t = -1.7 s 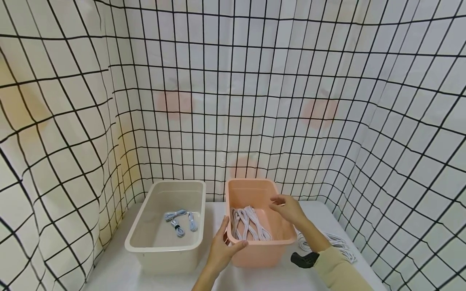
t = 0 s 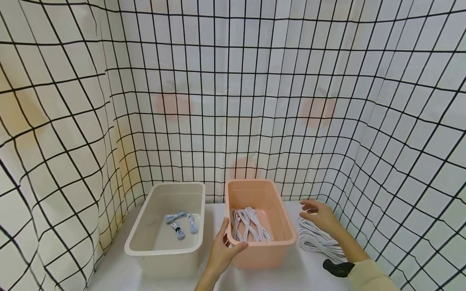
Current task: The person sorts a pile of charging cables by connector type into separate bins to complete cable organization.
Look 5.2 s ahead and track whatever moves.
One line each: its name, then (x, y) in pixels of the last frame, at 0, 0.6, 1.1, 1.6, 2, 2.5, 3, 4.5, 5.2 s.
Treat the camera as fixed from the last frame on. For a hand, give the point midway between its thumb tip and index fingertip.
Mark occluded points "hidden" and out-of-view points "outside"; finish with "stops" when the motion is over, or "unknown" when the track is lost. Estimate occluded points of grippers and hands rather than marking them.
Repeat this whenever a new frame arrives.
coiled white charging cable: hidden (322, 248) (322, 248) (322, 248) (322, 248) (321, 249) (320, 244) (312, 206) (293, 195)
right hand: (302, 207) (315, 213) (325, 227) (331, 253) (330, 254) (330, 256) (332, 250) (320, 213) (303, 202)

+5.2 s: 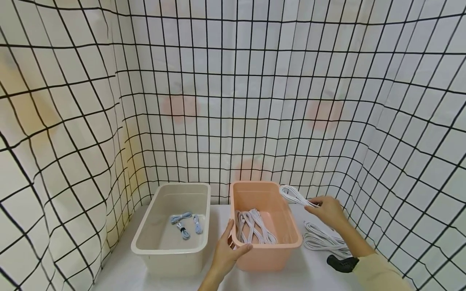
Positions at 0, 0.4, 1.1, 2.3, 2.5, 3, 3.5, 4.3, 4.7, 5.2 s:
coiled white charging cable: (299, 198) (287, 194) (264, 227) stops
right hand: (309, 205) (297, 199) (288, 193) (298, 203) (303, 205) (314, 213) (323, 220) (331, 247) stops

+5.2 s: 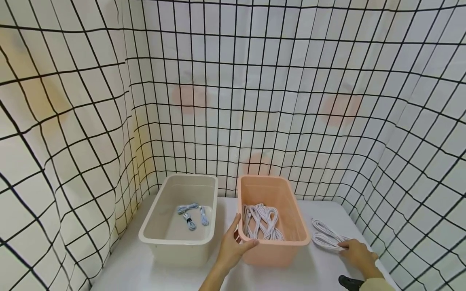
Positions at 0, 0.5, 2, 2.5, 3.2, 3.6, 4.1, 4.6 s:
coiled white charging cable: (333, 244) (330, 234) (298, 199) (287, 197) (266, 207) (253, 217) stops
right hand: (341, 249) (338, 237) (308, 204) (294, 202) (277, 194) (275, 198) (280, 200) (292, 200)

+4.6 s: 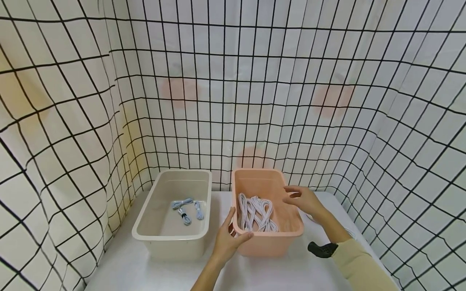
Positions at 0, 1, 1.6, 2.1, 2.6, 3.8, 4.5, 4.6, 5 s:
coiled white charging cable: (327, 227) (327, 227) (327, 227) (324, 218) (322, 222) (322, 203) (325, 193) (323, 191) (304, 185)
right hand: (286, 193) (312, 202) (338, 223) (341, 236) (341, 239) (338, 210) (336, 197) (334, 195) (319, 189)

